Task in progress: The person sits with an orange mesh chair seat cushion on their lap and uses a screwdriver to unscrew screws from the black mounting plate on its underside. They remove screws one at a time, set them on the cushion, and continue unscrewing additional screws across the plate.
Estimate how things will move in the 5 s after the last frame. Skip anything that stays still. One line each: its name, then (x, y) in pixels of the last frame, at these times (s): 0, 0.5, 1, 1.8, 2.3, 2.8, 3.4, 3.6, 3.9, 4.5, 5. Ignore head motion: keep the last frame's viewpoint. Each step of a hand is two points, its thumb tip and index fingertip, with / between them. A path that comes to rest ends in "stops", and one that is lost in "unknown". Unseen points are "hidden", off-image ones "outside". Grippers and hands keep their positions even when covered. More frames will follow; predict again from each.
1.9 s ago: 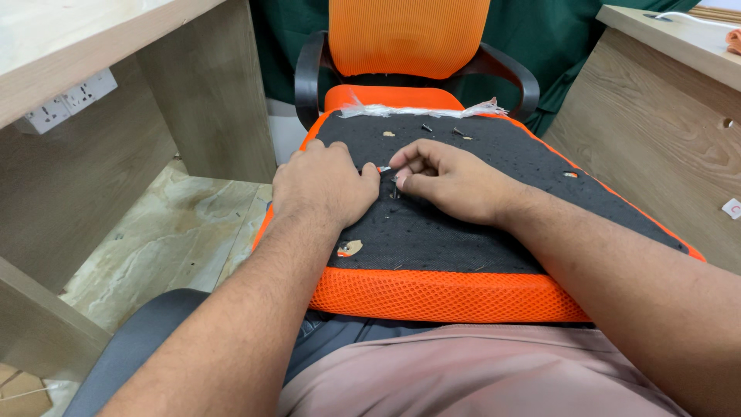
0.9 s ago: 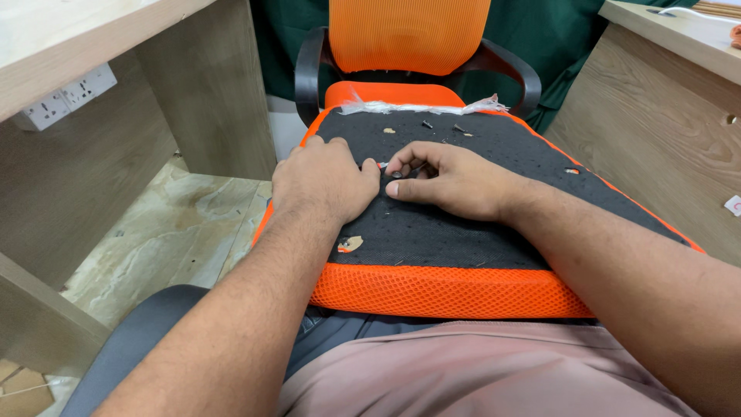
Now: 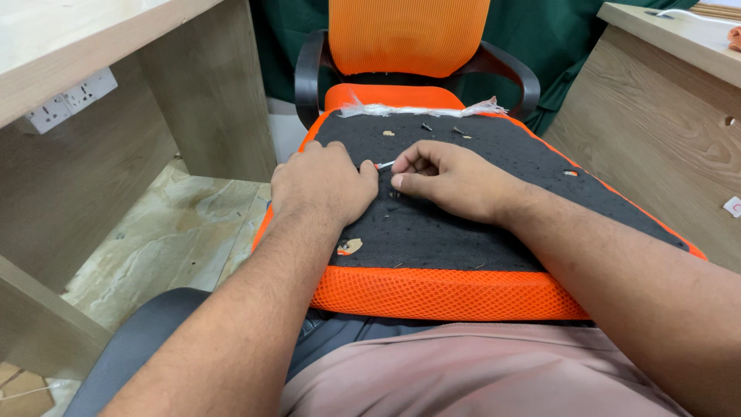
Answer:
red and black screwdriver: (381, 166) (380, 166) (381, 166) (380, 167) (378, 167) (378, 174) (384, 167) (400, 180) (391, 178) (539, 101) (562, 105)
orange mesh seat cushion with black underside: (455, 210) (455, 210) (455, 210) (455, 210) (455, 210) (455, 210) (455, 210) (455, 210) (455, 210) (441, 195) (419, 196)
dark metal screw: (395, 190) (395, 185) (395, 189) (393, 186) (387, 180) (398, 174) (432, 149) (445, 140) stops
left hand: (367, 166)/(332, 165) (368, 167)/(332, 166) (367, 167)/(331, 165) (367, 167)/(331, 166) (365, 167)/(331, 167) (390, 184)/(366, 166) (388, 166)/(375, 160) (374, 162)/(368, 163) (363, 155)/(352, 153) (393, 190)/(376, 194) (485, 169)/(467, 178)
right hand: (401, 187)/(397, 179) (403, 182)/(387, 174) (399, 180)/(399, 176) (396, 181)/(389, 172) (390, 194)/(385, 176) (398, 164)/(410, 157) (400, 173)/(391, 152) (392, 198)/(390, 178) (404, 186)/(410, 178) (544, 84)/(530, 104) (582, 70)/(560, 86)

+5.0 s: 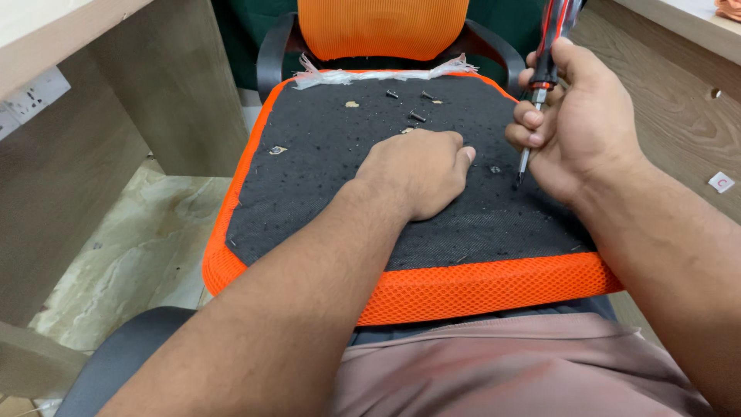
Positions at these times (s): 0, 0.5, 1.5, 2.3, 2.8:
red and black screwdriver: (542, 81) (548, 66) (520, 78) (505, 57) (508, 59)
orange mesh seat cushion with black underside: (399, 185) (382, 185) (370, 193) (377, 185) (377, 185)
left hand: (466, 154)/(449, 163) (410, 159)/(407, 167) (492, 190)/(453, 164) (471, 174)/(455, 177) (462, 169)/(453, 175)
right hand: (562, 42)/(539, 61) (581, 22)/(548, 42) (555, 31)/(514, 48) (526, 44)/(501, 38) (529, 45)/(503, 42)

